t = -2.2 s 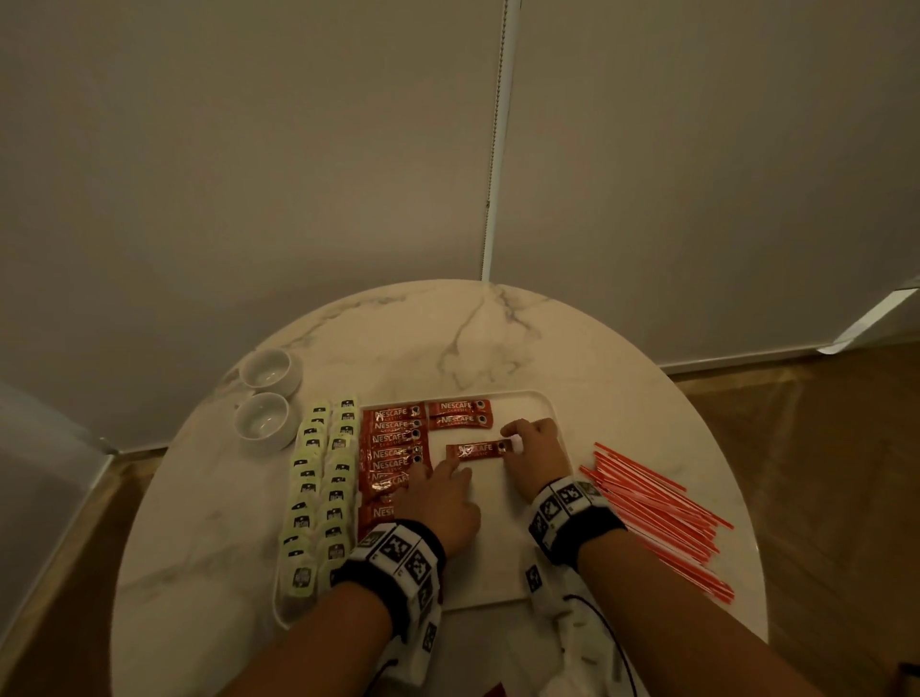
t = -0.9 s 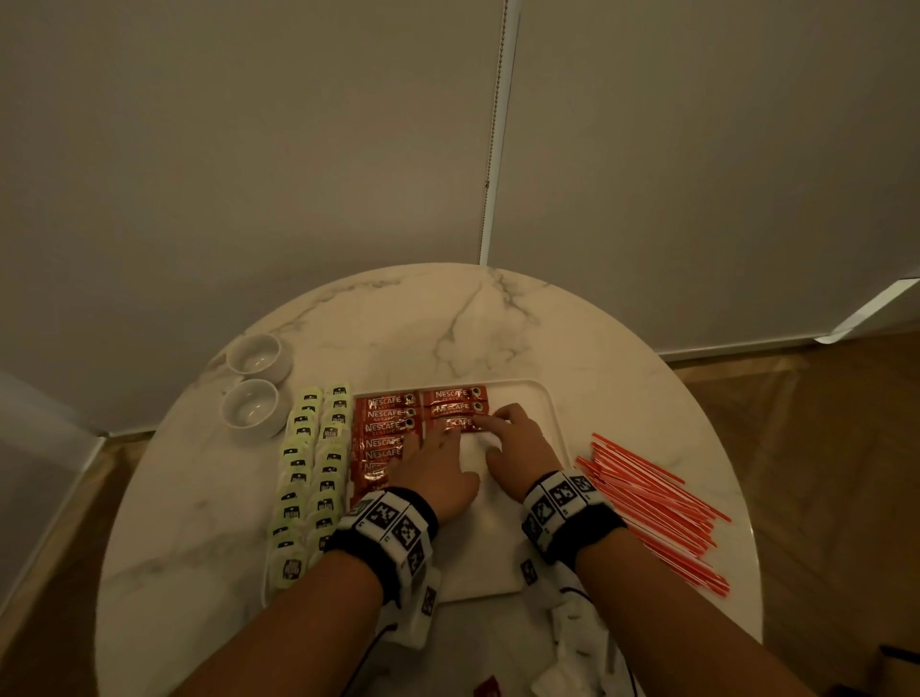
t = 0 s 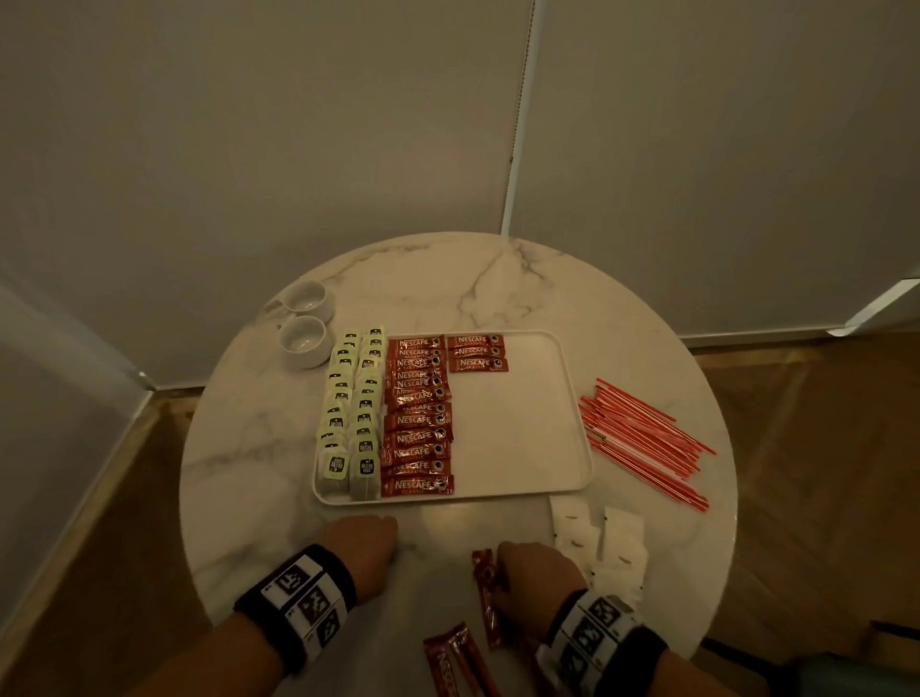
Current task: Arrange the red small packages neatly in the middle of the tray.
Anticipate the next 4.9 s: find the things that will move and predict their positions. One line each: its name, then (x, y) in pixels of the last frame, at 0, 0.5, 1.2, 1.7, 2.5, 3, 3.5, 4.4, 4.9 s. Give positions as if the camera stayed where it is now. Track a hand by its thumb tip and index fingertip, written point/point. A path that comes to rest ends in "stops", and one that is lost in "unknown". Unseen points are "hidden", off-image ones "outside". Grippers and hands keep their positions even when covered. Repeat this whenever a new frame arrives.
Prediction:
red Nescafe sachet: hidden (516, 515) (475, 460) (525, 445) (495, 404) (478, 378) stops
red Nescafe sachet: (486, 593) (486, 593) (486, 593) (489, 615) (447, 422) (431, 396) (441, 385) (482, 397) (482, 394)
left hand: (388, 553)/(389, 540) (469, 570)/(457, 534) (464, 475)/(464, 477) (482, 587)/(490, 571) (442, 415)/(461, 417) (431, 380)/(442, 380) (438, 393)/(442, 373) (491, 427)/(485, 412) (495, 440)/(481, 398)
right hand: (491, 579)/(500, 573) (501, 513)/(517, 507) (506, 458)/(499, 440) (529, 451)/(533, 424) (515, 415)/(503, 398) (492, 406)/(481, 383) (495, 402)/(478, 377) (506, 401)/(499, 393) (514, 417)/(499, 396)

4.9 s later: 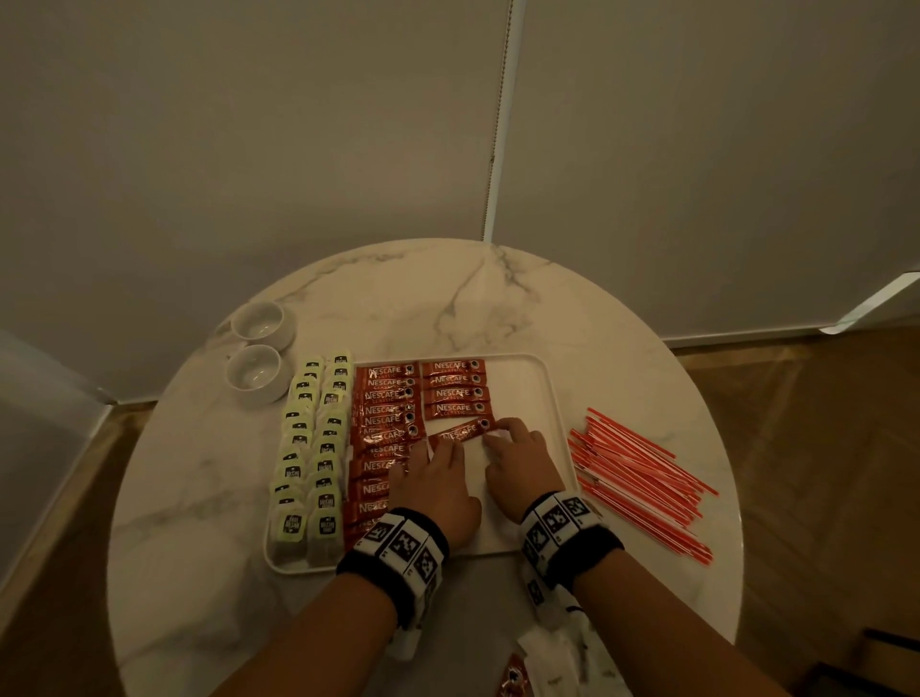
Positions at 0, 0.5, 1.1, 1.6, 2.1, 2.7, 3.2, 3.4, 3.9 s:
red Nescafe sachet: (513, 678) (513, 678) (513, 678) (513, 678) (491, 645) (465, 605) (467, 557) (466, 521) (465, 455)
red Nescafe sachet: hidden hidden hidden hidden hidden (438, 608) (442, 539) (431, 508) (438, 471)
red Nescafe sachet: hidden hidden hidden hidden hidden (412, 572) (418, 567) (412, 539) (419, 485)
left hand: (474, 491)/(459, 438) (472, 480)/(458, 430) (469, 480)/(452, 425) (470, 501)/(467, 467) outside (416, 569)/(428, 563) (464, 554)/(439, 568) (470, 548)/(437, 555) (447, 469)/(446, 484)
right hand: (495, 460)/(479, 434) (491, 458)/(475, 420) (495, 461)/(472, 410) (494, 471)/(480, 436) outside (497, 659)/(485, 609) (475, 572)/(474, 547) (470, 536)/(477, 529) (495, 456)/(487, 452)

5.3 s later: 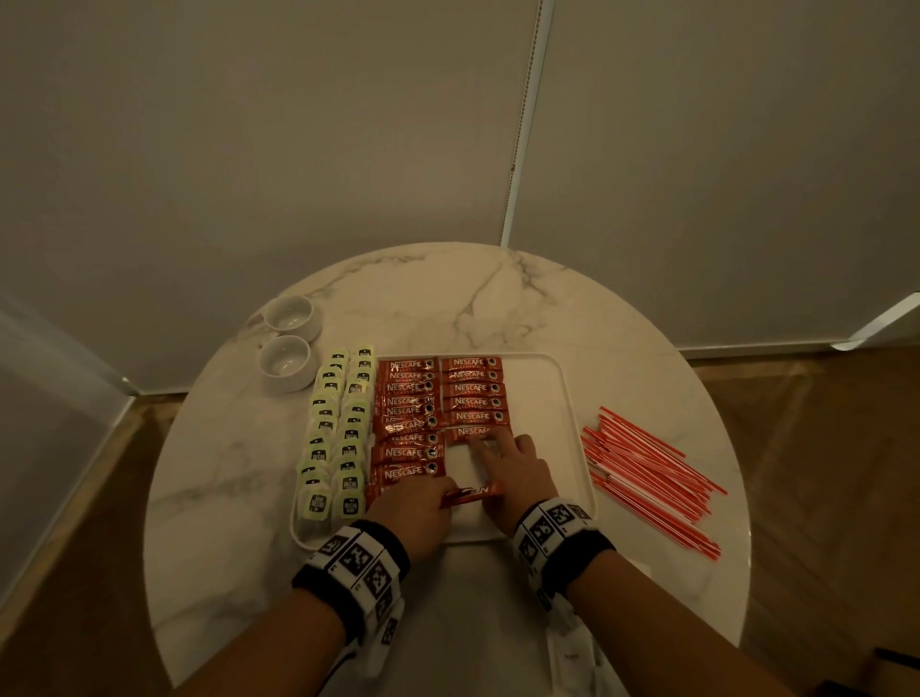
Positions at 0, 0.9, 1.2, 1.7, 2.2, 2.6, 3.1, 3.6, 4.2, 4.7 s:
red Nescafe sachet: (471, 494) (496, 473) (498, 471) (492, 473) (489, 473) (487, 465) (480, 449) stops
red Nescafe sachet: (457, 500) (445, 468) (478, 501) (483, 510) (491, 520) (487, 514) (479, 508) (480, 499) (491, 467) (491, 481)
left hand: (446, 501)/(462, 498) (451, 470)/(450, 455) (477, 497)/(487, 482) (478, 510)/(491, 492) (477, 527)/(484, 502) (469, 515)/(478, 474) (461, 514)/(468, 477) (470, 502)/(470, 485) (480, 478)/(483, 473) (484, 486)/(488, 493)
right hand: (485, 483)/(472, 432) (512, 470)/(510, 460) (508, 468)/(505, 446) (518, 492)/(498, 488) (494, 466)/(499, 456) (509, 482)/(490, 458) (500, 490)/(479, 448) (506, 480)/(482, 448) (514, 454)/(503, 463) (508, 454)/(501, 473)

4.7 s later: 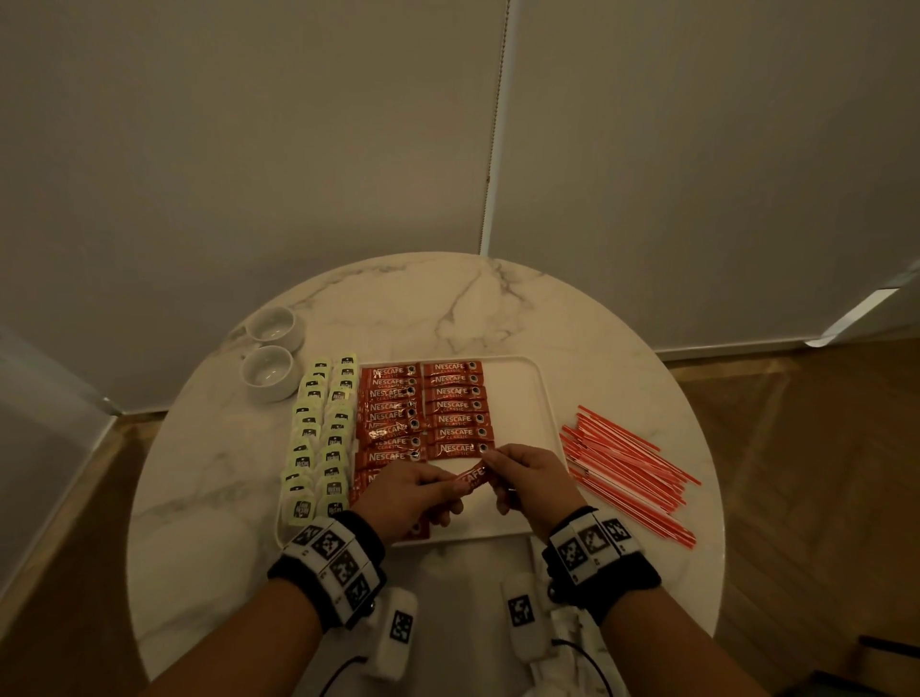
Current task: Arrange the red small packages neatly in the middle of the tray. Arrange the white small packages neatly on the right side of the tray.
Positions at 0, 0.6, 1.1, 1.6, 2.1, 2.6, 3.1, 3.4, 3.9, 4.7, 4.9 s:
white sugar packet: hidden hidden hidden hidden hidden hidden (592, 576) (587, 579) (515, 540) (445, 491) (445, 493)
left hand: (464, 484)/(467, 490) (461, 486)/(469, 492) (469, 499)/(477, 475) (461, 519)/(464, 468) (460, 519)/(454, 462) (486, 553)/(494, 519) (557, 663)/(556, 579) (547, 651)/(537, 588) (507, 552)/(497, 526) (442, 536)/(452, 502) (443, 540)/(454, 504)
right hand: (487, 452)/(480, 471) (488, 468)/(491, 464) (498, 460)/(500, 458) (496, 511)/(481, 462) (483, 508)/(472, 457) (535, 510)/(514, 496) (580, 650)/(619, 601) (569, 652)/(605, 585) (527, 567)/(529, 546) (472, 502)/(469, 485) (473, 499)/(471, 482)

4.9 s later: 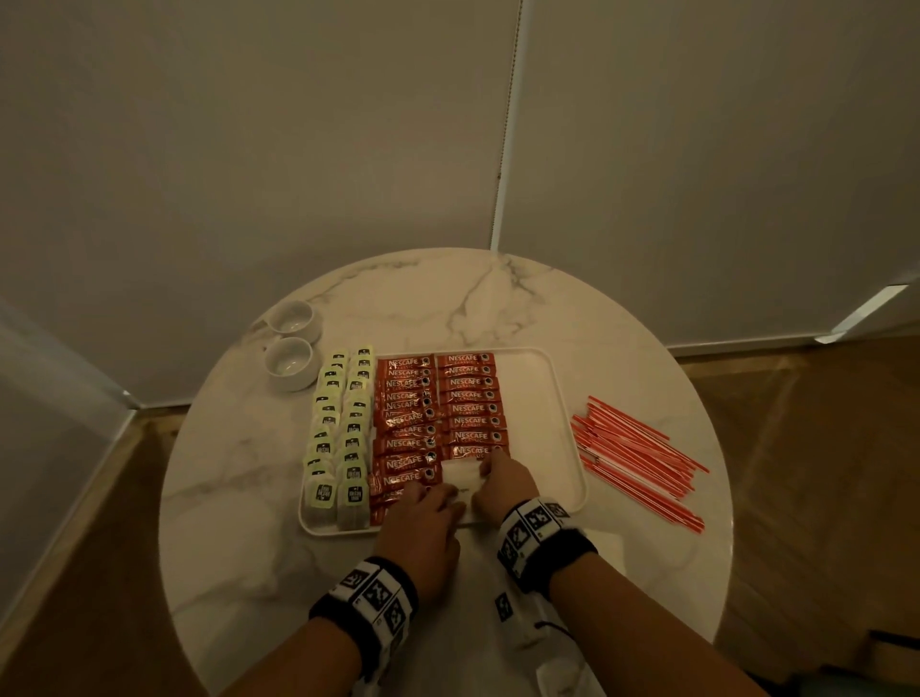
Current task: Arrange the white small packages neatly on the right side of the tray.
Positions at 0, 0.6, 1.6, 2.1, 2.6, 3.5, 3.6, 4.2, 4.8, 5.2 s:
white sugar packet: hidden (604, 551) (517, 487) (500, 482) stops
white sugar packet: hidden (563, 582) (563, 582) (563, 582) (563, 582) (563, 582) (563, 582) (563, 582) (547, 573) (546, 559)
left hand: (460, 521)/(469, 488) (459, 535)/(468, 509) (510, 508)/(513, 518) (480, 493)/(498, 501) (467, 494)/(474, 475) (473, 497)/(470, 467) (475, 498)/(471, 466) (530, 580)/(534, 548) (555, 588)/(535, 543) (538, 550)/(535, 553)
right hand: (487, 483)/(485, 468) (592, 563)/(605, 517) (518, 498)/(531, 472) (518, 479)/(514, 459) (522, 475)/(520, 467) (515, 474)/(517, 460) (513, 476)/(516, 461) (600, 551)/(613, 526) (552, 535)/(581, 518) (568, 538)/(578, 532)

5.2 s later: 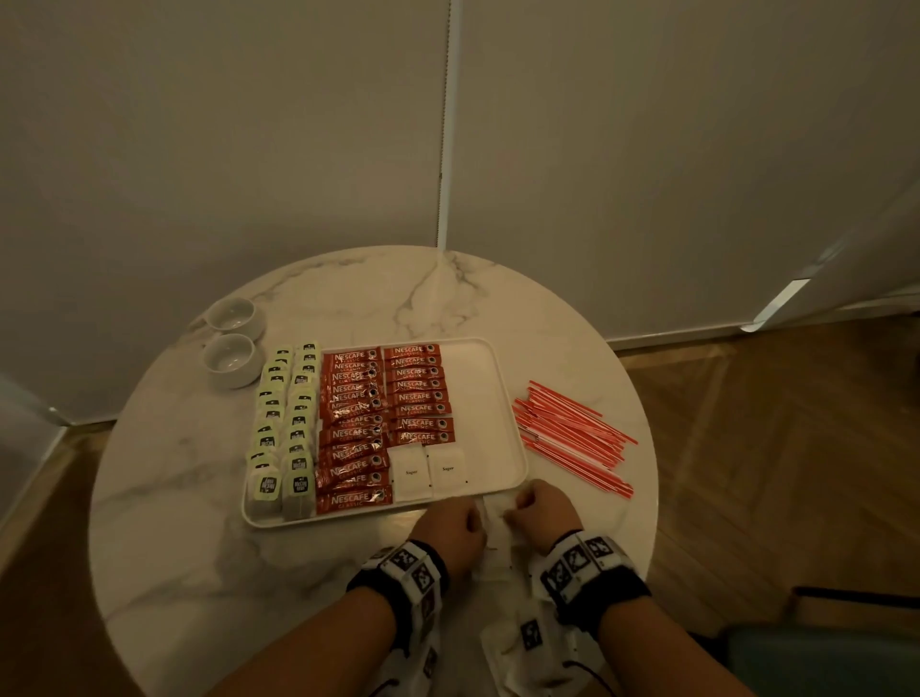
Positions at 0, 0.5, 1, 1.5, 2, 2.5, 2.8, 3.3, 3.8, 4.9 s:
white sugar packet: (410, 470) (410, 470) (406, 462) (406, 452) (405, 436) stops
white sugar packet: (447, 466) (447, 466) (448, 463) (446, 454) (442, 441) (442, 441) (442, 441) hidden hidden hidden
white sugar packet: (486, 529) (414, 506) hidden hidden hidden (409, 465) (411, 460) hidden hidden hidden
white sugar packet: (502, 510) (462, 481) hidden hidden hidden (443, 460) (442, 455) (444, 447) (446, 452) (444, 443)
left hand: (481, 524)/(478, 527) (410, 479)/(421, 475) (428, 515)/(424, 481) (428, 502)/(426, 477) (420, 492)/(421, 483) (395, 449)/(406, 445) (412, 461)/(410, 432) (451, 475)/(442, 456) (450, 476)/(445, 457) (443, 476)/(445, 457)
right hand: (510, 512)/(518, 505) (474, 458)/(467, 470) (433, 526)/(435, 515) (434, 512)/(427, 487) (437, 517)/(432, 504) (454, 457)/(450, 445) (449, 463)/(459, 435) (452, 446)/(454, 424) (459, 436)/(459, 437) (468, 439)/(460, 437)

